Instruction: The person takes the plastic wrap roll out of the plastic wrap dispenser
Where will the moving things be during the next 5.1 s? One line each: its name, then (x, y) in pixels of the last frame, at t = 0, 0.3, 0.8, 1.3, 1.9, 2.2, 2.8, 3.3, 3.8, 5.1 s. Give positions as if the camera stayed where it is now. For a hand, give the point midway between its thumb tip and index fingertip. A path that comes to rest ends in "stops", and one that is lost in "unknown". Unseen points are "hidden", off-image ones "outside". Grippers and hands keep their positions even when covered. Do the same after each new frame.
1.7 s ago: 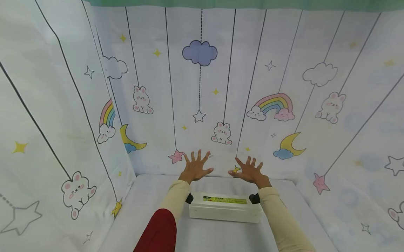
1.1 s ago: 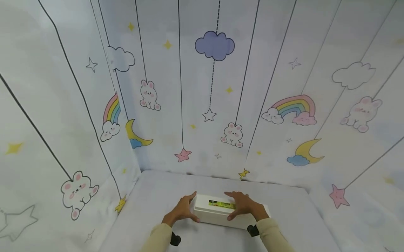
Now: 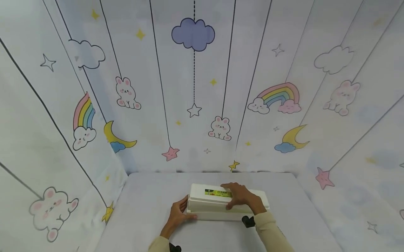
white dispenser lid with green label: (229, 196) (240, 192) (264, 193) (282, 195) (294, 202) (298, 205) (301, 212) (303, 218) (304, 222) (295, 233)
right hand: (226, 199) (236, 194) (256, 191) (275, 191) (286, 198) (290, 200) (294, 208) (296, 213) (297, 217) (290, 231)

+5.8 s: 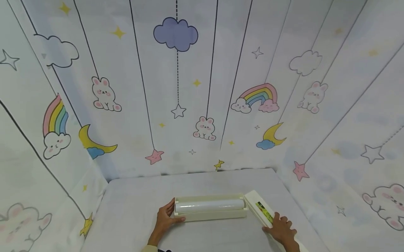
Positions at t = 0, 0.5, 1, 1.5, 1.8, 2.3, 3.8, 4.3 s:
white dispenser lid with green label: (275, 223) (273, 221) (264, 211) stops
plastic wrap roll: (210, 206) (210, 206) (210, 206) (209, 205) (208, 205) (208, 206) (210, 196) (209, 182)
right hand: (271, 225) (271, 223) (246, 194) (233, 203) (232, 206) (229, 205) (232, 194) (230, 181)

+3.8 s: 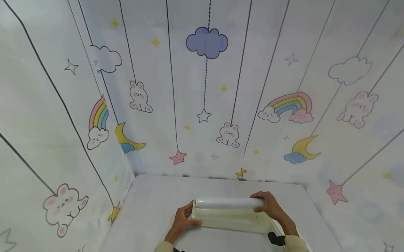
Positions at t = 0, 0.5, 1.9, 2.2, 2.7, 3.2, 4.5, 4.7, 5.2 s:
plastic wrap roll: (230, 203) (229, 189) (227, 180) (227, 182) (226, 185) (223, 187) (223, 192) stops
right hand: (253, 205) (252, 191) (249, 185) (248, 187) (246, 190) (243, 192) (243, 196) stops

